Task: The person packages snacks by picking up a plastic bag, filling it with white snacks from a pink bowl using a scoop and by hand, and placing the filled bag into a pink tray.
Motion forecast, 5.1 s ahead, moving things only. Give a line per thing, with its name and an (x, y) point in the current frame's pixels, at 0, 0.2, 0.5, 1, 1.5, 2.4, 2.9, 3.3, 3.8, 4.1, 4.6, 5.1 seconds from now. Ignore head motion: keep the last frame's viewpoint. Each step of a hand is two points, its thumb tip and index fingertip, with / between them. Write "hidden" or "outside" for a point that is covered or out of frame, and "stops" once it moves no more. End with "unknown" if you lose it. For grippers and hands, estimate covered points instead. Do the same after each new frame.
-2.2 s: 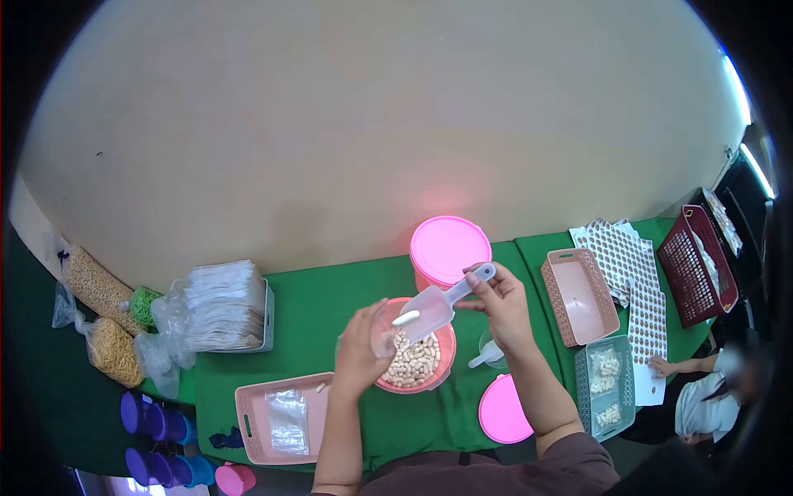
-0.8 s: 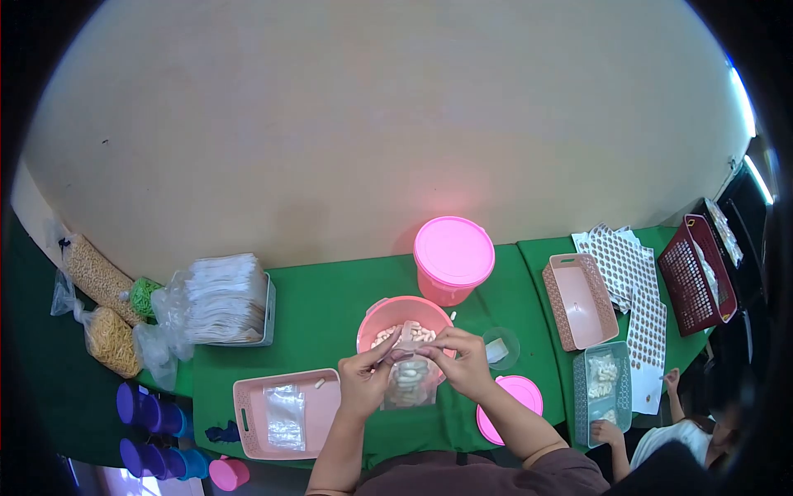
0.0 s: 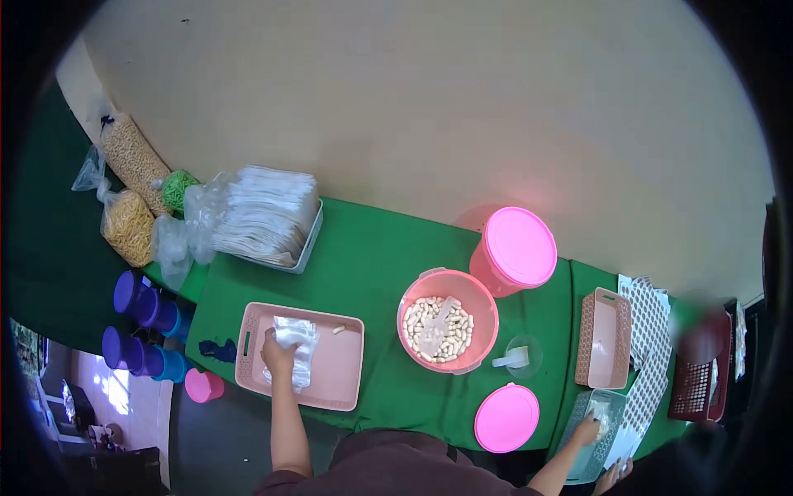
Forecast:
clear zip bag: (291, 347) (291, 342) (309, 315) (420, 337) (460, 339) (447, 381) (455, 356) (435, 341) (416, 370) (340, 323) (356, 326) (272, 328)
pink bowl of white snacks: (447, 320) (447, 320) (447, 320) (447, 320) (447, 320) (447, 320) (447, 320) (447, 320) (447, 320) (440, 328) (424, 369) (424, 369)
white snack piece: (493, 307) (493, 307) (493, 307) (493, 307) (493, 307) (493, 307) (493, 307) (493, 307) (493, 307) (493, 307) (490, 309) (470, 308)
left hand: (295, 347)/(271, 329) (284, 337)/(272, 330) (319, 320)/(305, 308) (390, 336)/(379, 314) (376, 330)/(338, 301) (444, 391)/(443, 371) (438, 381)/(448, 357) (455, 383)/(461, 359) (431, 370)/(412, 349) (340, 334)/(319, 299) (367, 334)/(345, 297) (273, 318)/(253, 302)
right hand: (593, 411)/(597, 419) (609, 382)/(619, 385) (522, 354)/(538, 335) (467, 374)/(460, 366) (477, 382)/(476, 378) (443, 399)/(457, 393) (467, 379)/(475, 373) (463, 381)/(469, 371) (485, 360)/(487, 353) (481, 346)/(496, 315) (495, 314)/(497, 300) (470, 315)/(475, 301)

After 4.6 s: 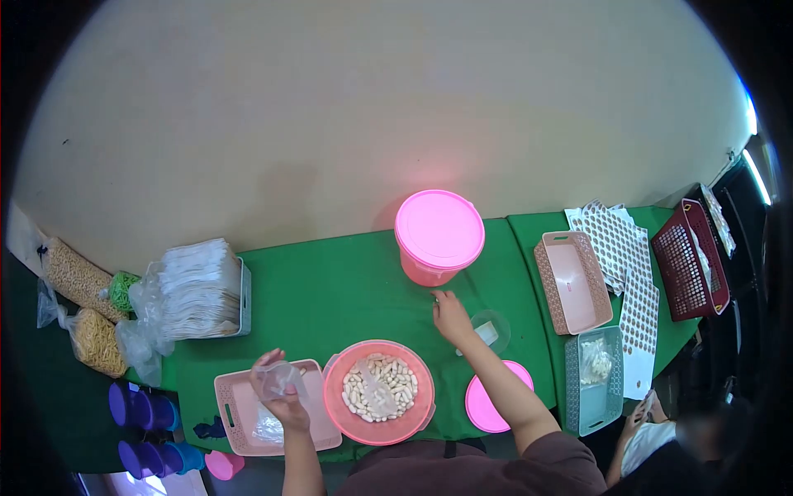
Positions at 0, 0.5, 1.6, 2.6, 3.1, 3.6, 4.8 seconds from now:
clear plastic scoop: (375, 389) (375, 389) (375, 389) (379, 386) (374, 356) (373, 377) (403, 380)
clear zip bag: (280, 381) (224, 402) (246, 479) (331, 407) (327, 375) (318, 373) (384, 377)
white snack piece: (436, 299) (411, 309) hidden hidden hidden hidden hidden
left hand: (288, 387)/(264, 356) (220, 393)/(201, 384) (245, 471)/(227, 465) (355, 418)/(320, 395) (349, 381)/(312, 360) (339, 377)/(300, 356) (404, 394)/(384, 356)
right hand: (437, 306)/(435, 291) (405, 321)/(405, 305) (311, 374)/(311, 370) (379, 374)/(374, 369) (387, 352)/(385, 348) (382, 380)/(379, 379) (422, 375)/(425, 356)

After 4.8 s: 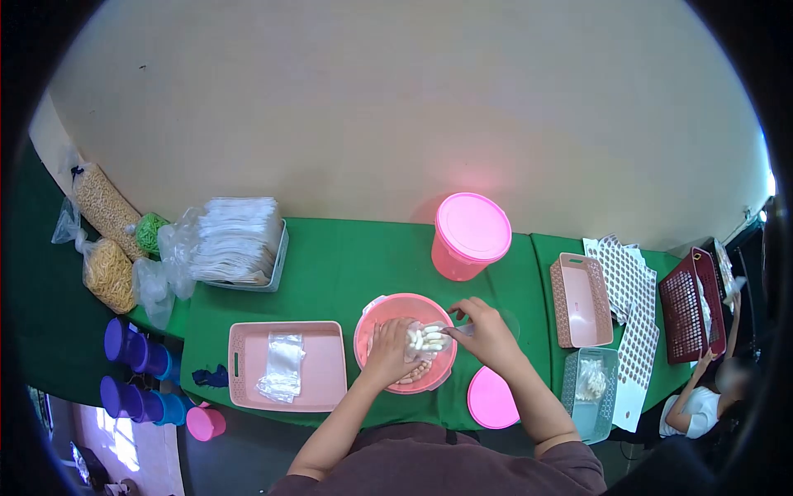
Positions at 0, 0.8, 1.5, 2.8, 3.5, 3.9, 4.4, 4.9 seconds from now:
clear plastic scoop: (432, 336) (413, 336) (426, 343) (432, 325) (447, 332) hidden hidden hidden
clear zip bag: (408, 341) (384, 325) (382, 323) (407, 335) (401, 335) (408, 346) (416, 340) (421, 346)
left hand: (422, 362)/(412, 321) (400, 333)/(373, 306) (397, 333)/(370, 305) (415, 356)/(398, 314) (406, 350)/(399, 312) (412, 351)/(403, 324) (414, 349)/(402, 306) (412, 332)/(411, 324)
right hand: (450, 332)/(455, 316) (415, 335)/(409, 331) (440, 319)/(437, 316) (458, 311)/(456, 300) (459, 323)/(458, 315) (428, 334)/(424, 320) (434, 332)/(431, 328) (425, 332)/(422, 324)

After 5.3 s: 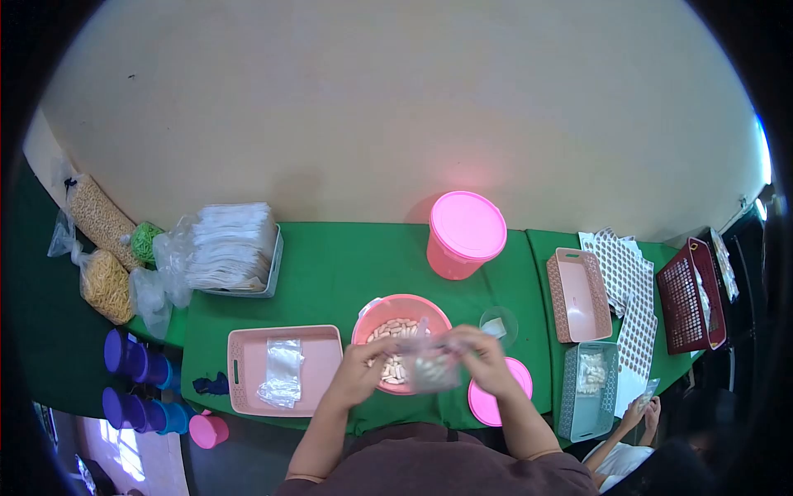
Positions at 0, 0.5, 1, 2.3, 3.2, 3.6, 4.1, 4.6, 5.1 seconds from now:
clear zip bag: (430, 363) (590, 369) (588, 376) (587, 368) stops
clear zip bag: hidden (286, 366) (317, 362) (387, 356) (400, 355) (395, 347) (395, 354) (374, 373) (374, 357)
stack of clear zip bags: (281, 372) (287, 372) (319, 366) (324, 353) stops
left hand: (392, 350)/(398, 343) (292, 381)/(263, 368) (313, 371)/(304, 364) (371, 367)/(349, 348) (404, 366)/(389, 335) (422, 375)/(421, 349) (404, 365)/(383, 345) (385, 368)/(356, 361) (385, 384)/(323, 321)
right hand: (456, 342)/(447, 341) (600, 368)/(600, 371) (593, 358)/(605, 357) (427, 351)/(439, 329) (409, 371)/(418, 344) (417, 370)/(416, 359) (416, 372)/(425, 320) (400, 396)/(388, 353) (406, 391)/(398, 346)

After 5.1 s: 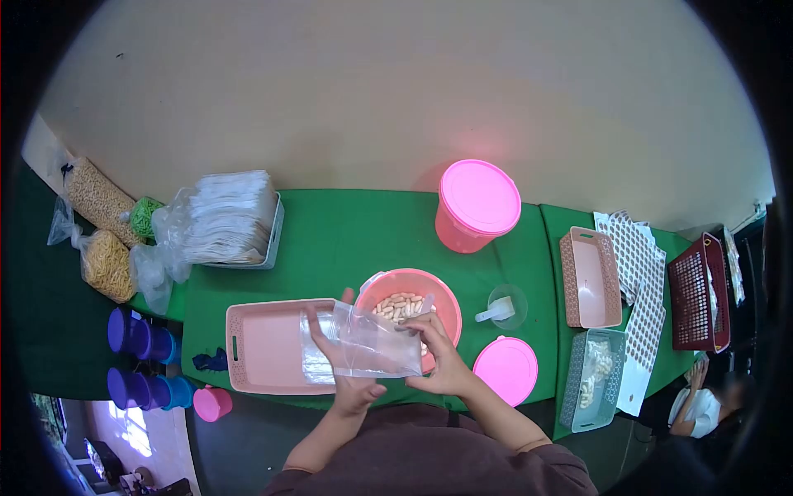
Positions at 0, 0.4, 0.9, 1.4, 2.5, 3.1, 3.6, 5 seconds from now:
clear plastic scoop: (423, 310) (423, 310) (423, 310) (423, 310) (410, 309) (392, 351) (431, 341) (430, 317)
clear zip bag: (373, 343) (338, 370) (334, 390) (337, 389) (302, 362) (322, 347) (353, 343) (418, 329)
pink bowl of white snacks: (408, 321) (408, 321) (408, 321) (408, 321) (408, 321) (408, 339) stops
left hand: (382, 380)/(316, 304) (330, 381)/(281, 321) (341, 415)/(256, 356) (324, 407)/(272, 349) (332, 371)/(308, 337) (350, 355)/(327, 322) (381, 351)/(346, 312) (428, 342)/(410, 301)
right hand: (407, 378)/(400, 329) (473, 327)/(416, 298) (452, 357)/(390, 331) (396, 377)/(390, 337) (424, 311)/(424, 306) (405, 341)/(394, 337) (461, 336)/(445, 323) (439, 311)/(436, 298)

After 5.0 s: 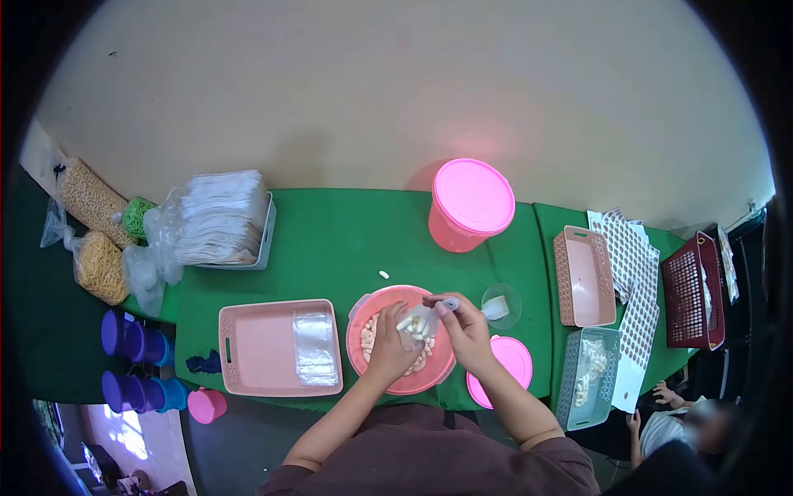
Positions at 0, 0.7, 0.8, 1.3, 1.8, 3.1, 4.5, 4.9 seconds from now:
clear plastic scoop: (425, 319) (416, 295) (406, 293) (409, 313) (400, 352) (422, 318) hidden (404, 343)
clear zip bag: (413, 330) (370, 322) (365, 319) (366, 314) (366, 315) (388, 327) (403, 350) (462, 336)
left hand: (423, 343)/(404, 302) (390, 320)/(374, 295) (384, 315)/(367, 292) (382, 313)/(365, 292) (382, 314)/(364, 293) (400, 342)/(391, 301) (398, 337)/(397, 324) (373, 326)/(386, 314)
right hand: (434, 312)/(431, 300) (454, 294)/(448, 295) (449, 290)/(441, 298) (421, 320)/(424, 317) (400, 339)/(395, 336) (470, 304)/(465, 308) (414, 340)/(412, 331) (494, 316)/(485, 318)

